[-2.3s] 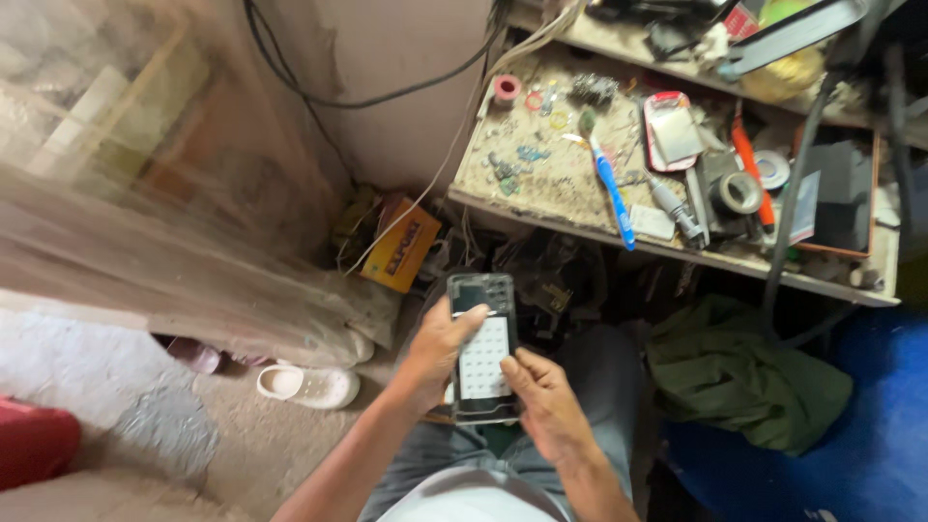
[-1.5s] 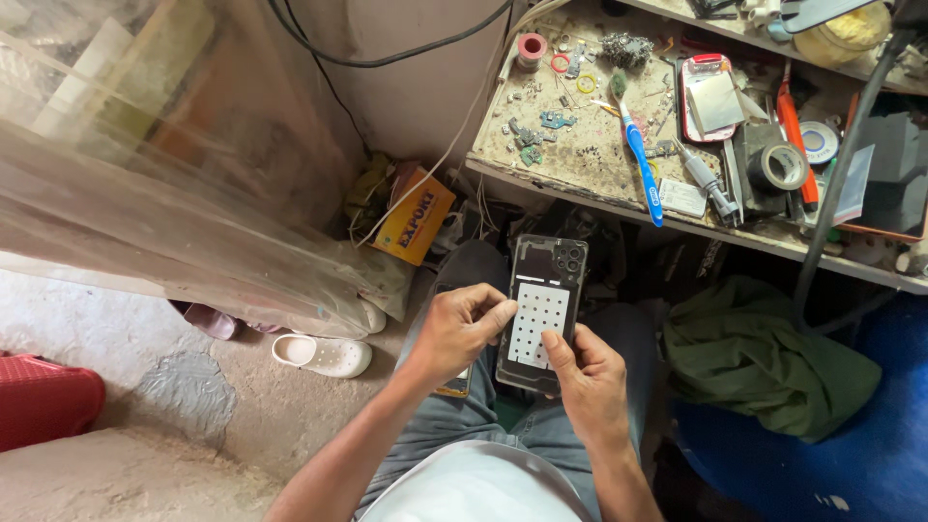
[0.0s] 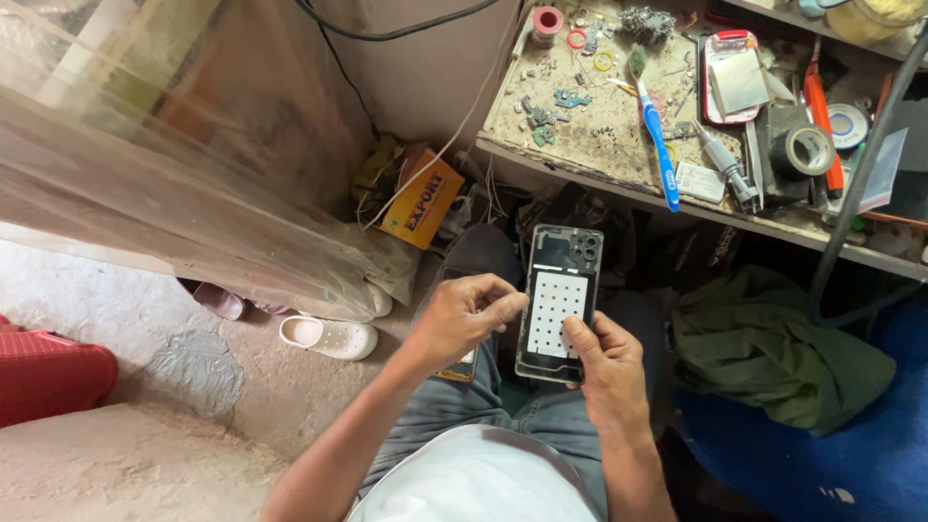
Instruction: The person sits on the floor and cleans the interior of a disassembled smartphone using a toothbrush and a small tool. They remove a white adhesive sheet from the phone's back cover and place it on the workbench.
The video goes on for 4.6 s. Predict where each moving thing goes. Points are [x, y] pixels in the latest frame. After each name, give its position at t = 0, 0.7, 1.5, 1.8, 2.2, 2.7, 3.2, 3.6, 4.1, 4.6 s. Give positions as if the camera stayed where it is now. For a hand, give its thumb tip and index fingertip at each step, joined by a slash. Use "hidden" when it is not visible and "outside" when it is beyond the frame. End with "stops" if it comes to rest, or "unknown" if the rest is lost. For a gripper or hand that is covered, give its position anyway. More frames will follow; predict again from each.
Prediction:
black phone back cover with white dotted sheet: [558, 304] [551, 292] [566, 309] [588, 310] [604, 309] [619, 283] [654, 264] [621, 277] [575, 290] [558, 311]
left hand: [518, 302]/[515, 302] [544, 304]/[536, 296] [547, 298]/[537, 295] [528, 300]/[526, 309] [543, 340]/[541, 346] [546, 353]/[548, 357] [352, 305]/[353, 322] [401, 336]/[379, 316] [537, 310]/[537, 320] [524, 265]/[528, 257]
right hand: [573, 321]/[559, 318] [557, 336]/[568, 318] [570, 339]/[581, 325] [592, 335]/[589, 332] [614, 333]/[601, 330] [633, 301]/[616, 305] [666, 287]/[650, 284] [634, 297]/[617, 299] [585, 313]/[572, 307] [575, 328]/[561, 331]

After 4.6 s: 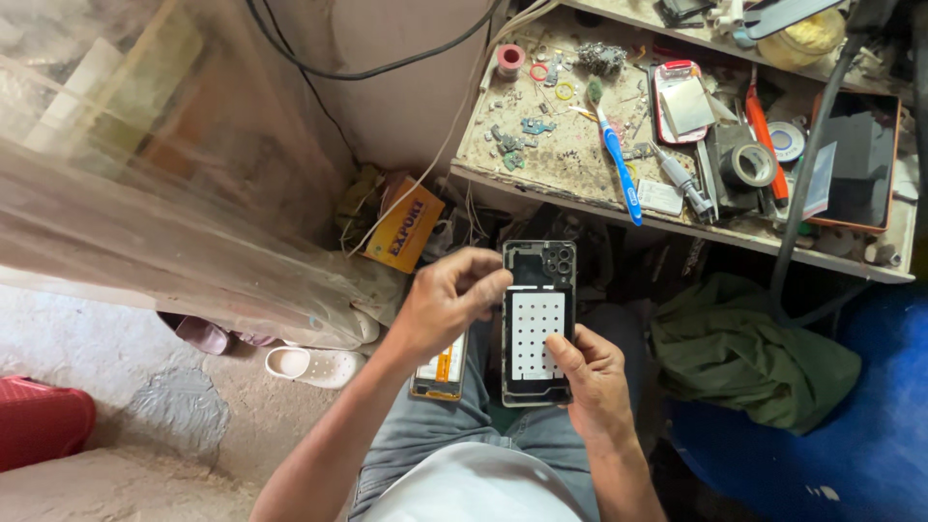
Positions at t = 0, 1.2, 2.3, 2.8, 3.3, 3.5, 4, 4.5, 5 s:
black phone back cover with white dotted sheet: [538, 323] [513, 352] [503, 398] [510, 386] [509, 383] [508, 381] [514, 382] [534, 392] [526, 393]
left hand: [502, 279]/[506, 272] [500, 277]/[505, 278] [462, 342]/[461, 332] [438, 333]/[433, 324] [444, 335]/[410, 297] [446, 341]/[414, 307] [443, 341]/[431, 329] [440, 344]/[440, 331] [436, 332]/[438, 328]
right hand: [556, 340]/[543, 344] [528, 371]/[517, 370] [532, 411]/[530, 419] [541, 400]/[531, 401] [540, 398]/[532, 403] [539, 399]/[535, 406] [540, 401]/[527, 394] [560, 397]/[539, 388] [554, 395]/[534, 389]

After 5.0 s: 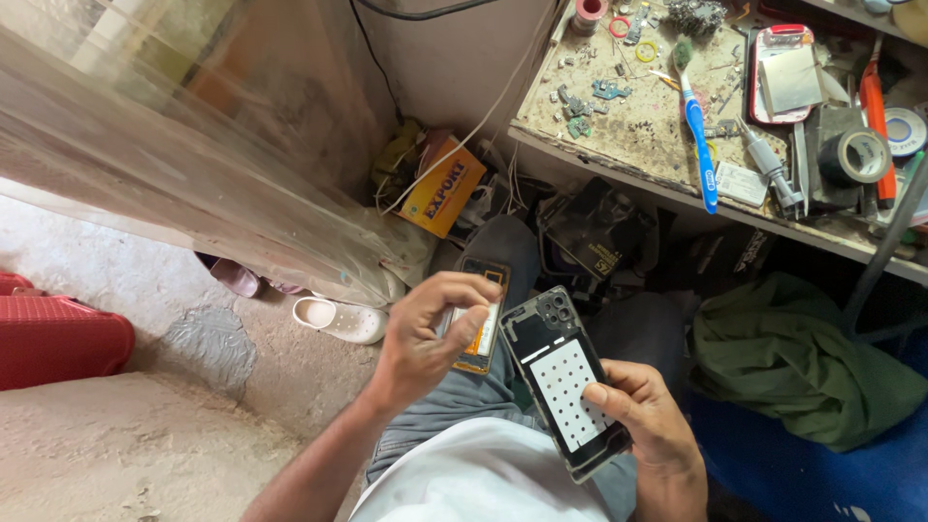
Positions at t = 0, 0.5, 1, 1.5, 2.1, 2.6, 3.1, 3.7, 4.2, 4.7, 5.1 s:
black phone back cover with white dotted sheet: [563, 383] [554, 381] [549, 379] [553, 382] [593, 391] [585, 384] [545, 340] [511, 351] [529, 349] [493, 327] [497, 326]
left hand: [482, 313]/[484, 308] [481, 307]/[496, 305] [472, 302]/[484, 312] [456, 293]/[466, 307] [435, 308]/[437, 308] [444, 280]/[441, 278] [462, 321]/[465, 319] [477, 330]/[478, 334] [462, 321]/[469, 327] [480, 341]/[474, 338] [484, 329]/[482, 332]
right hand: [594, 390]/[571, 380] [583, 387]/[563, 380] [576, 386]/[557, 379] [581, 387]/[561, 379] [618, 400]/[597, 383] [606, 396]/[590, 383] [563, 367]/[552, 351] [532, 379]/[524, 359] [543, 365]/[558, 315] [491, 350]/[490, 331] [497, 340]/[495, 330]

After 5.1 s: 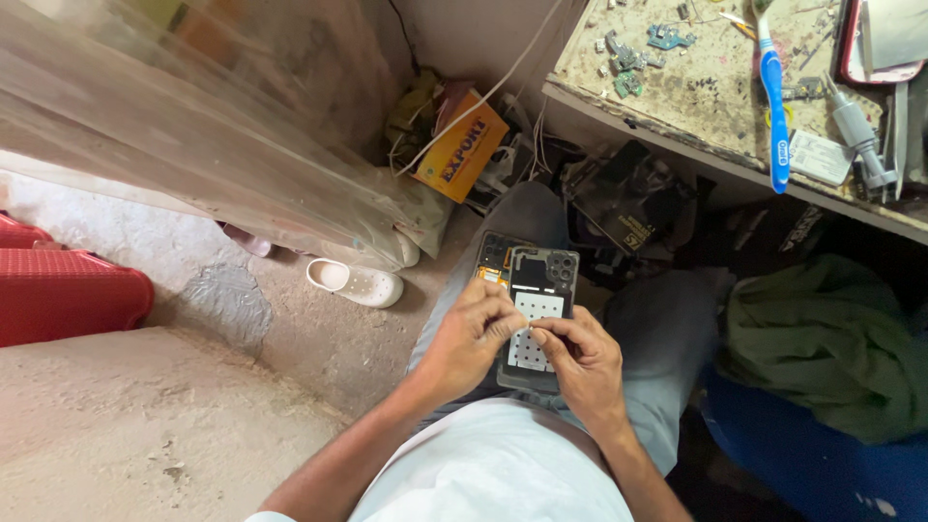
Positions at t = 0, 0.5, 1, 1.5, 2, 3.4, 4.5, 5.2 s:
black phone back cover with white dotted sheet: [535, 320] [577, 330] [493, 272] stops
opened smartphone body with battery and orange flex: [492, 278] [491, 297] [447, 338] [423, 325] [434, 324] [430, 322] [437, 343] [454, 340]
left hand: [521, 323]/[518, 325] [500, 273]/[484, 257] [465, 314]/[461, 293] [457, 311]/[454, 289] [482, 324]/[471, 304] [486, 326]/[479, 308] [484, 319]/[479, 301] [518, 363]/[528, 341]
right hand: [533, 334]/[531, 323] [580, 340]/[570, 338] [505, 324]/[501, 321] [513, 331]/[514, 324] [482, 295]/[488, 283] [498, 296]/[509, 274] [495, 291]/[492, 272] [563, 263]/[523, 255]

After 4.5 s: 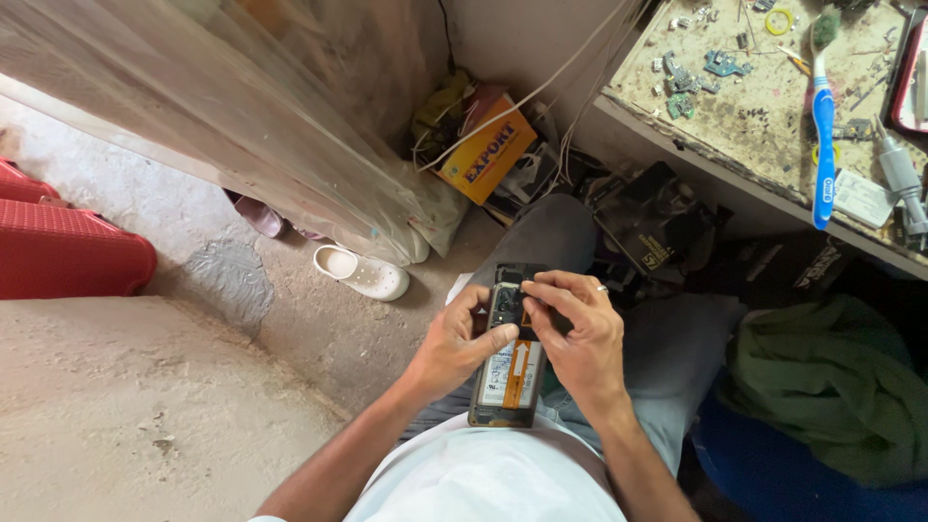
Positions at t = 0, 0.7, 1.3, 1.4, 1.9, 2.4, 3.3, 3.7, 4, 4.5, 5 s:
black phone back cover with white dotted sheet: [519, 276] [519, 276] [519, 276] [519, 276] [519, 276] [519, 276] [519, 276] [519, 276] [529, 340] [625, 337] [590, 426]
opened smartphone body with battery and orange flex: [512, 357] [511, 340] [511, 335] [516, 330] [516, 344] [522, 363] [520, 364] [521, 364] [490, 348] [509, 352] [501, 398]
left hand: [514, 330]/[508, 310] [546, 377]/[560, 356] [562, 369]/[570, 362] [556, 366]/[567, 361] [517, 317]/[509, 301] [524, 328]/[525, 297] [525, 299]/[530, 291] [522, 299]/[525, 295] [478, 286]/[480, 280] [520, 295]/[525, 285] [508, 350]/[514, 335]
right hand: [531, 304]/[530, 285] [598, 282]/[558, 270] [611, 285]/[575, 263] [618, 285]/[584, 265] [617, 302]/[587, 280] [569, 323]/[567, 297] [569, 324]/[567, 298] [575, 327]/[568, 304] [539, 337]/[543, 336] [641, 355]/[636, 350] [611, 445]/[606, 435]

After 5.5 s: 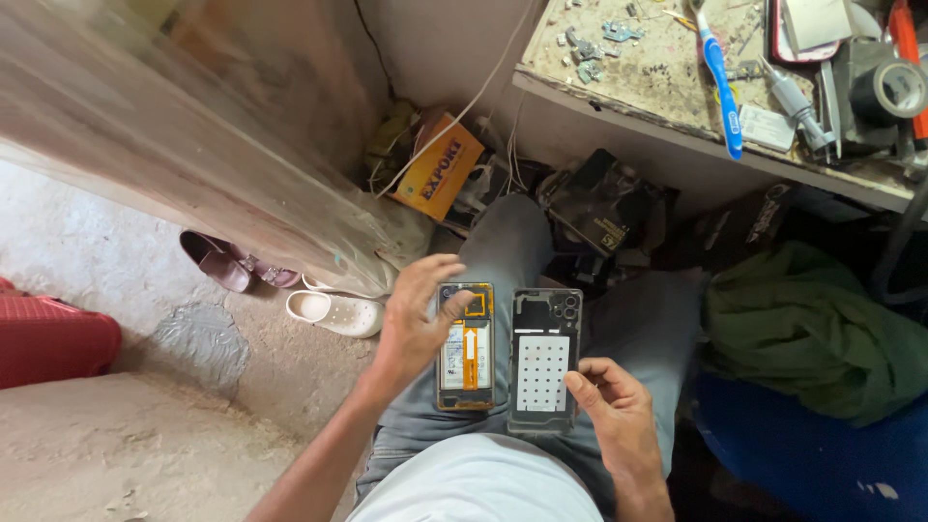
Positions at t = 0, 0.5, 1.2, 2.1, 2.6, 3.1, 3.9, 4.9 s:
black phone back cover with white dotted sheet: [544, 362] [555, 379] [563, 359] [568, 358] [610, 355] [585, 360] [587, 299] [562, 245]
left hand: [473, 295]/[461, 264] [547, 308]/[544, 297] [548, 291]/[537, 290] [585, 391]/[591, 370] [543, 321]/[540, 312] [578, 324]/[582, 321] [590, 264]/[584, 252] [573, 272]/[567, 283]
right hand: [573, 381]/[568, 371] [589, 386]/[583, 379] [587, 358]/[574, 343] [574, 328]/[561, 307] [633, 321]/[616, 309] [623, 300]/[614, 298] [655, 259]/[653, 266] [583, 285]/[587, 281]

